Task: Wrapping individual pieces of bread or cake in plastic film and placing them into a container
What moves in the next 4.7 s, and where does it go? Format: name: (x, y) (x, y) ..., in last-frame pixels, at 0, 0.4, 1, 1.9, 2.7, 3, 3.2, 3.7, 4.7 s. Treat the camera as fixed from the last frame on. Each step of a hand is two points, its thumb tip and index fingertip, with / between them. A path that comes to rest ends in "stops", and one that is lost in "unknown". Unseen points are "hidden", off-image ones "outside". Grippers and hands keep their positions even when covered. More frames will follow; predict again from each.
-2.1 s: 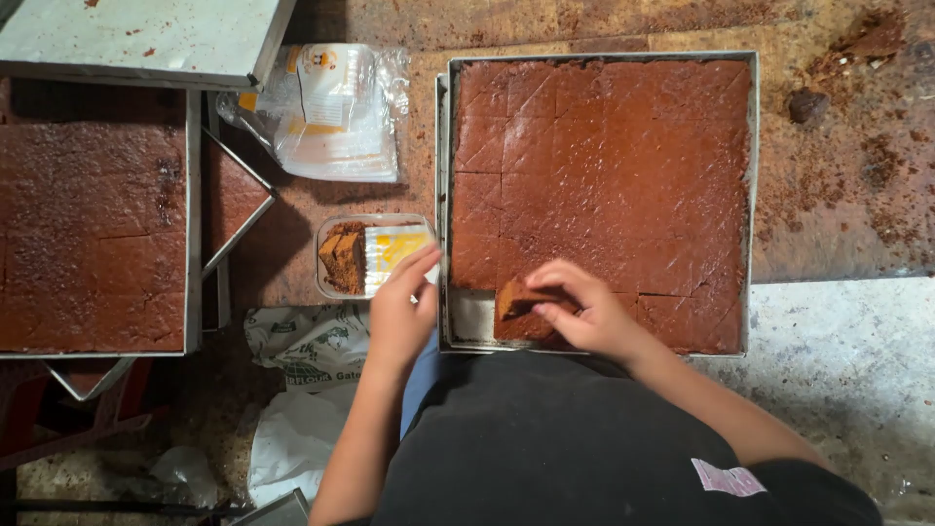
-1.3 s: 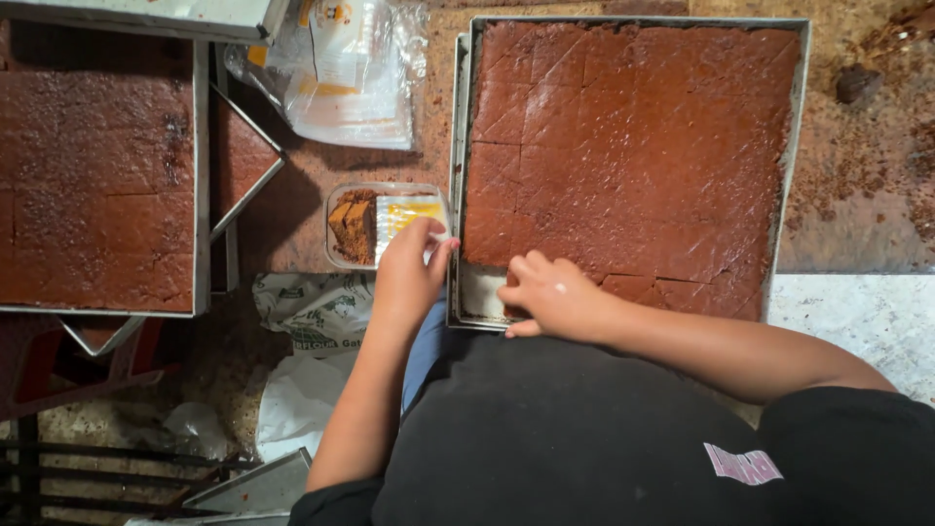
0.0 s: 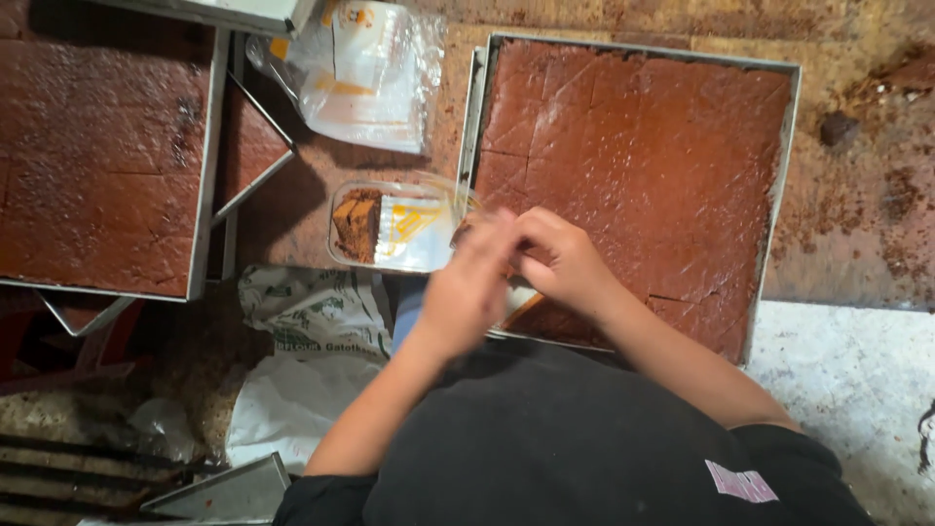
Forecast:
brown cake wedge: hidden hidden hidden hidden (538, 234) (546, 235) (558, 234) (490, 222) hidden
clear printed wrapper: hidden hidden hidden hidden (416, 236) (414, 239) (413, 239) (493, 228) hidden
left hand: (495, 268)/(521, 227) (457, 240)/(439, 212) (456, 235)/(440, 231) (522, 286)/(551, 237) (432, 251)/(433, 237) (421, 242)/(425, 248) (428, 267)/(429, 255) (523, 312)/(560, 274) (419, 253)/(420, 249)
right hand: (514, 254)/(501, 248) (536, 193)/(530, 118) (468, 251)/(453, 228) (533, 246)/(544, 221) (550, 253)/(545, 229) (549, 247)/(547, 225) (564, 245)/(557, 222) (527, 244)/(528, 202) (524, 268)/(512, 236)

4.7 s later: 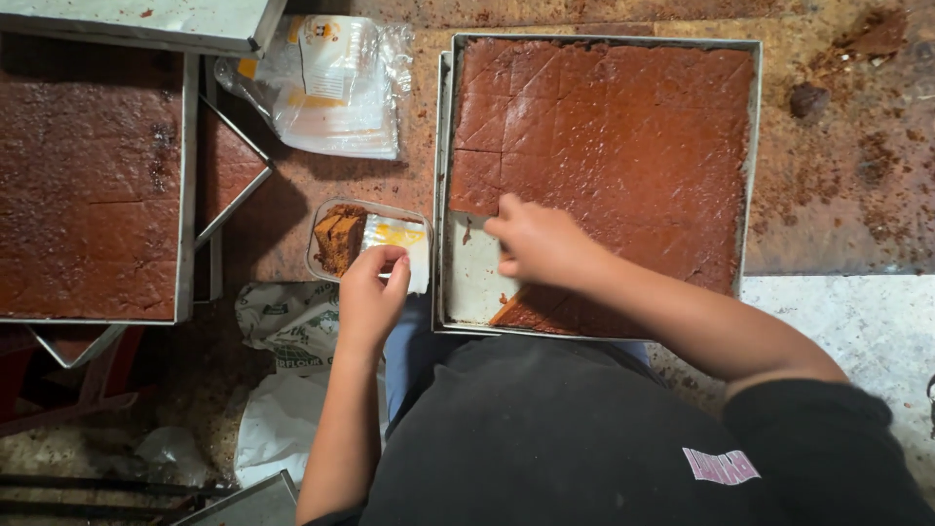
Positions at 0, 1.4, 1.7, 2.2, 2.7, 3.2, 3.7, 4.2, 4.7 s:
brown cake wedge: hidden (564, 275) (511, 248) (532, 151) hidden hidden hidden hidden hidden
clear printed wrapper: hidden (396, 249) (396, 245) (524, 119) hidden hidden hidden hidden hidden
brown cake wedge: hidden (522, 307) (522, 307) (522, 307) (540, 310) (473, 251) hidden hidden hidden
clear printed wrapper: hidden hidden hidden hidden (399, 247) (419, 206) hidden hidden hidden
clear printed wrapper: hidden hidden hidden hidden hidden hidden hidden (396, 248) (401, 224)
left hand: (403, 261)/(403, 257) (410, 269)/(411, 266) (434, 274)/(446, 234) (432, 267)/(418, 251) (425, 275)/(417, 274) (454, 254)/(462, 202) (432, 277)/(429, 272) (416, 257)/(414, 266) (422, 239)/(422, 237)
right hand: (508, 267)/(494, 236) (568, 304)/(553, 249) (537, 262)/(533, 248) (581, 208)/(579, 141) (546, 325)/(531, 282) (490, 264)/(479, 246) (511, 270)/(515, 259) (558, 328)/(573, 294) (614, 254)/(632, 235)

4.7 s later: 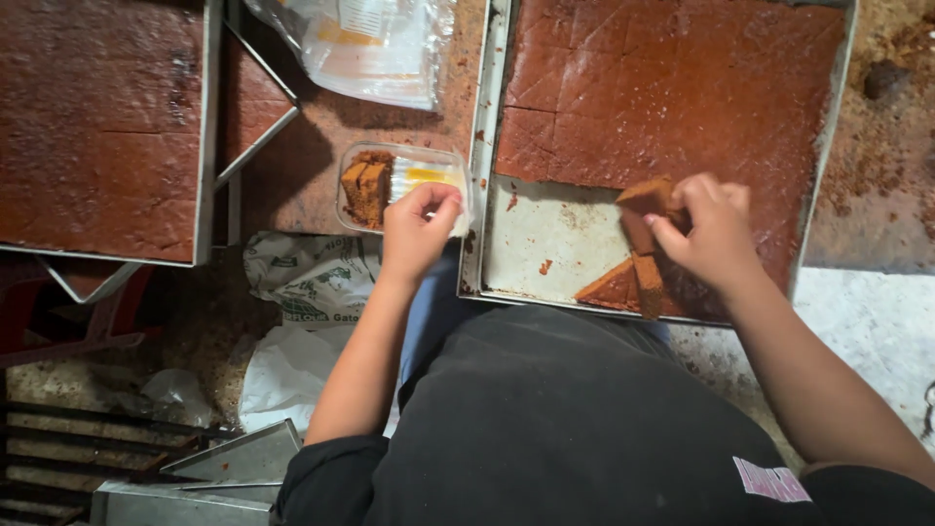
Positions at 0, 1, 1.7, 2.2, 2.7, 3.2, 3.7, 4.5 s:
brown cake wedge: (649, 197) (627, 155) hidden hidden hidden hidden hidden hidden
clear printed wrapper: (434, 178) (619, 144) hidden hidden hidden hidden hidden hidden
brown cake wedge: (646, 275) (646, 275) (519, 194) hidden hidden hidden hidden hidden
brown cake wedge: hidden hidden hidden hidden (562, 201) (594, 227) stops
clear printed wrapper: hidden hidden hidden hidden (501, 190) (604, 233) stops
brown cake wedge: hidden hidden hidden hidden hidden hidden (531, 104) (527, 218)
clear printed wrapper: hidden hidden hidden hidden hidden hidden (429, 188) (471, 168)
left hand: (454, 197)/(455, 194) (472, 207)/(464, 190) (511, 214)/(529, 160) (456, 199)/(457, 208) (516, 232)/(535, 193) (461, 211)/(454, 193) (445, 207)/(447, 229) (505, 223)/(521, 178)
right hand: (654, 228)/(677, 209) (647, 186)/(632, 195) (564, 227)/(532, 191) (692, 197)/(680, 180) (578, 230)/(561, 204) (642, 126)/(593, 49) (551, 112)/(532, 94) (536, 232)/(511, 202)

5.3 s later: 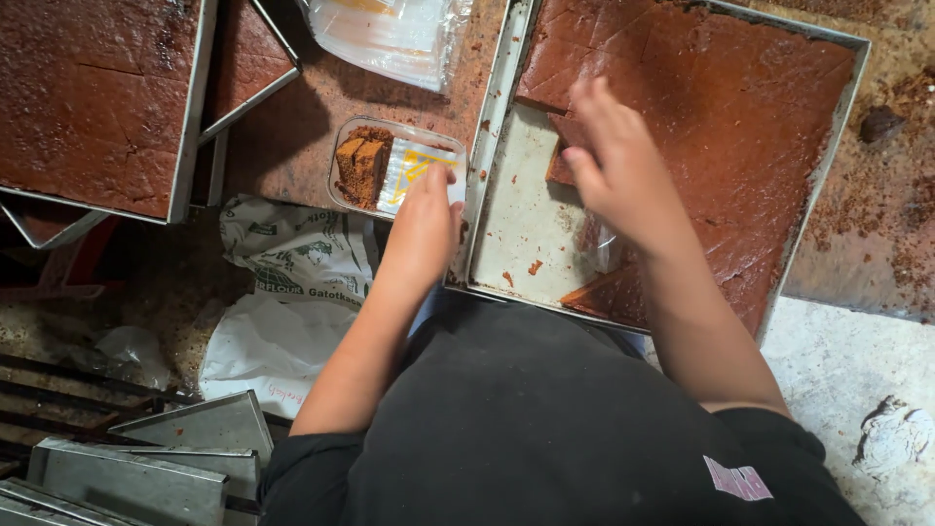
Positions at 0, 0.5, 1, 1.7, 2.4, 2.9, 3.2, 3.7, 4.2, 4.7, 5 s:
brown cake wedge: (567, 131) (570, 145) (568, 162) hidden hidden hidden hidden hidden hidden hidden hidden
brown cake wedge: hidden hidden hidden hidden hidden (584, 165) (562, 207) (504, 186) (604, 172) hidden hidden
clear printed wrapper: hidden hidden hidden hidden (432, 174) (440, 178) (445, 173) (481, 179) (594, 164) hidden hidden
brown cake wedge: hidden hidden hidden hidden hidden hidden hidden (555, 203) (555, 203) (562, 186) (516, 201)
left hand: (456, 205)/(450, 184) (463, 203)/(459, 197) (464, 201)/(481, 177) (447, 210)/(457, 194) (464, 203)/(467, 201) (484, 218)/(486, 212) (479, 219)/(506, 189) (521, 218)/(547, 172) (486, 199)/(480, 174) (452, 218)/(456, 197) (503, 201)/(523, 157)
right hand: (572, 152)/(577, 81) (576, 182)/(579, 115) (586, 190)/(579, 159) (735, 151)/(754, 91) (574, 201)/(545, 135) (589, 201)/(605, 211) (585, 231)/(595, 203) (562, 234)/(540, 198) (638, 195)/(590, 176) (559, 210)/(563, 141) (525, 215)/(512, 194)

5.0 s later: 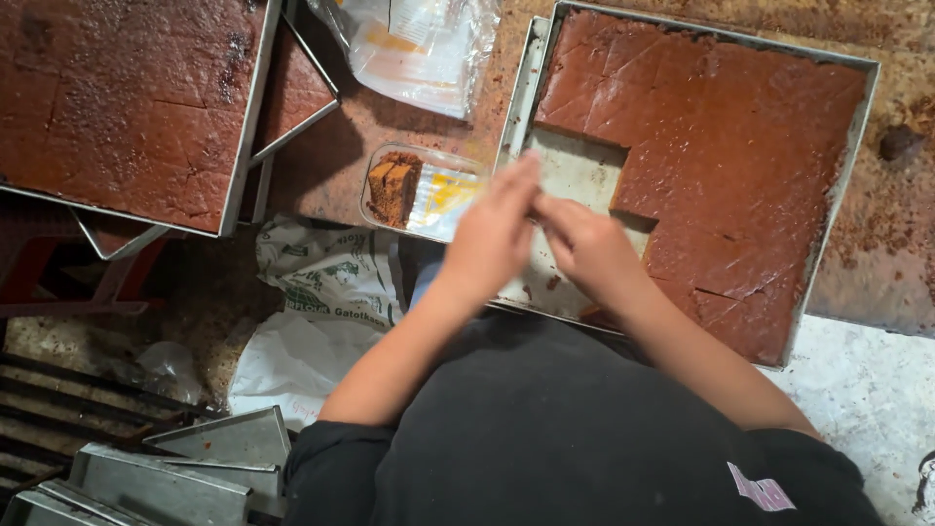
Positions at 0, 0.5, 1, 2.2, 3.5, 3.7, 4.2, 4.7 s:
brown cake wedge: hidden (631, 183) (587, 231) hidden hidden hidden hidden hidden
brown cake wedge: hidden hidden hidden hidden (541, 108) (580, 87) (568, 196) (603, 225)
clear printed wrapper: hidden hidden hidden hidden (450, 199) (451, 195) (454, 198) (607, 222)
left hand: (523, 213)/(541, 171) (491, 225)/(479, 220) (488, 226)/(495, 217) (472, 214)/(475, 214) (473, 221)/(471, 236) (457, 218)/(461, 213) (501, 227)/(525, 192) (543, 240)/(560, 226)
right hand: (543, 226)/(531, 206) (646, 236)/(613, 179) (599, 251)/(615, 230) (610, 201)/(644, 125) (528, 116)/(539, 85) (605, 77)/(593, 64) (616, 215)/(608, 192) (629, 225)/(588, 199)

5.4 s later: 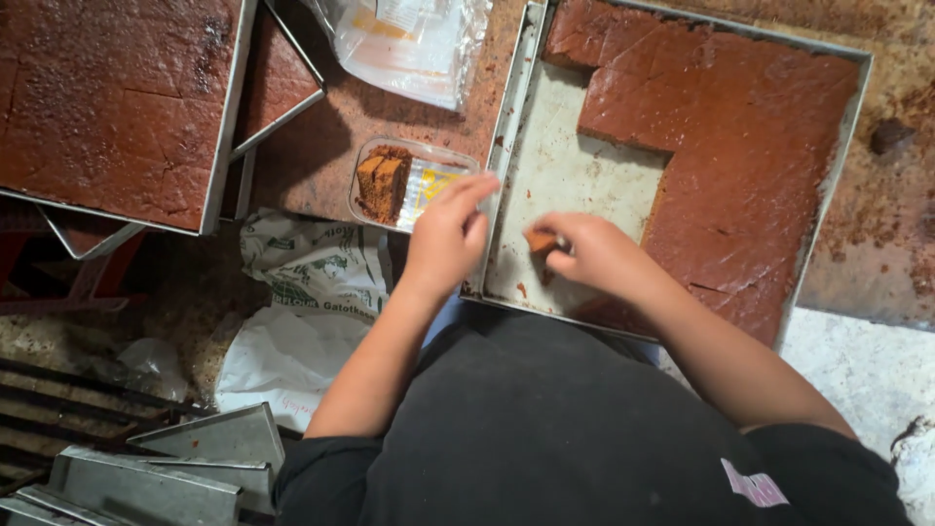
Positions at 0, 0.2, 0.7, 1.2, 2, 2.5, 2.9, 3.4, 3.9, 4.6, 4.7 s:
brown cake wedge: (544, 244) (532, 217) (617, 68) hidden hidden hidden hidden hidden hidden hidden hidden
clear printed wrapper: (446, 186) (461, 190) (618, 23) hidden hidden hidden hidden hidden hidden hidden hidden
brown cake wedge: hidden hidden hidden (600, 117) (594, 178) (549, 204) hidden hidden hidden hidden hidden
clear printed wrapper: hidden hidden hidden (443, 190) (475, 169) (540, 204) hidden hidden hidden hidden hidden
brown cake wedge: hidden hidden hidden hidden (595, 199) (595, 199) (583, 216) (505, 172) hidden hidden hidden
clear printed wrapper: hidden hidden hidden hidden hidden hidden (446, 189) (488, 169) hidden hidden hidden
brown cake wedge: hidden hidden hidden hidden hidden hidden hidden (649, 122) (649, 122) (562, 236) (563, 233)
left hand: (480, 212)/(501, 182) (500, 233)/(527, 192) (475, 219)/(469, 196) (480, 219)/(482, 210) (507, 222)/(518, 206) (565, 244)/(590, 224) (474, 207)/(468, 211) (548, 211)/(572, 185) (492, 218)/(472, 217) (482, 224)/(489, 210) (487, 223)/(490, 208)
right hand: (550, 257)/(532, 228) (552, 228)/(535, 207) (634, 127)/(626, 37) (590, 160)/(584, 131) (596, 199)/(614, 182) (593, 229)/(562, 216) (599, 245)/(566, 188) (563, 226)/(553, 220) (674, 146)/(638, 93) (577, 254)/(593, 237) (574, 252)/(589, 242)

